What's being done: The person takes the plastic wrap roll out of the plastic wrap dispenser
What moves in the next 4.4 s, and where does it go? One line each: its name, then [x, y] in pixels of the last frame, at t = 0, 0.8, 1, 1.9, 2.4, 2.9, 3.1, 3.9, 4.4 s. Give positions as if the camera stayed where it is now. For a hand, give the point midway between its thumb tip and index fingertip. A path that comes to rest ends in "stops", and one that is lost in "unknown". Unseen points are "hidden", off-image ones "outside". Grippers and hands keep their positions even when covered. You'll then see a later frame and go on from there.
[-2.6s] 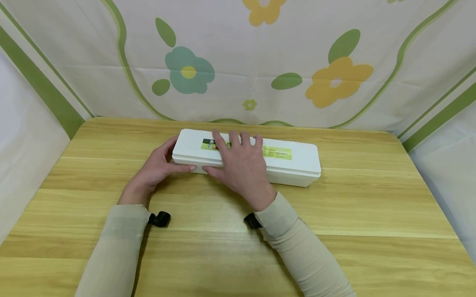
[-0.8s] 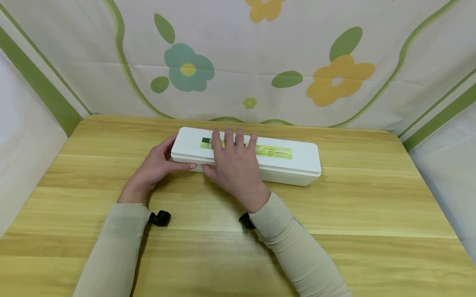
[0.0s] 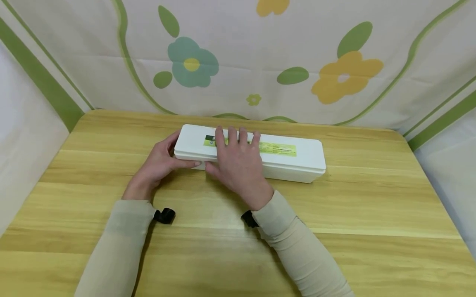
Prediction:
right hand: [213, 146] [211, 146] [211, 147] [211, 143] [209, 144] [209, 145] [209, 146] [210, 147] [235, 152]

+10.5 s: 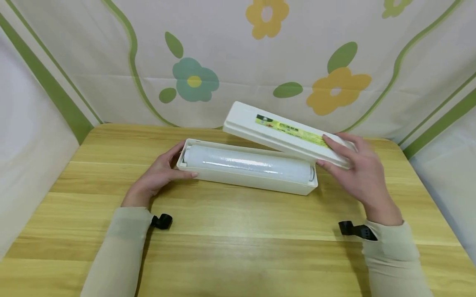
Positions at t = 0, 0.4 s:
white dispenser lid with green label: [293, 134] [323, 143]
right hand: [323, 152] [352, 159]

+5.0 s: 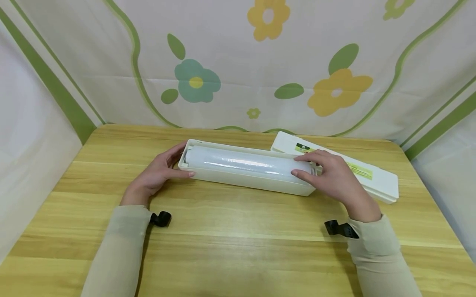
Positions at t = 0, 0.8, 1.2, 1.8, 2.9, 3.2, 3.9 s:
right hand: [295, 168] [288, 170] [286, 172] [287, 172] [286, 170] [287, 168] [283, 166]

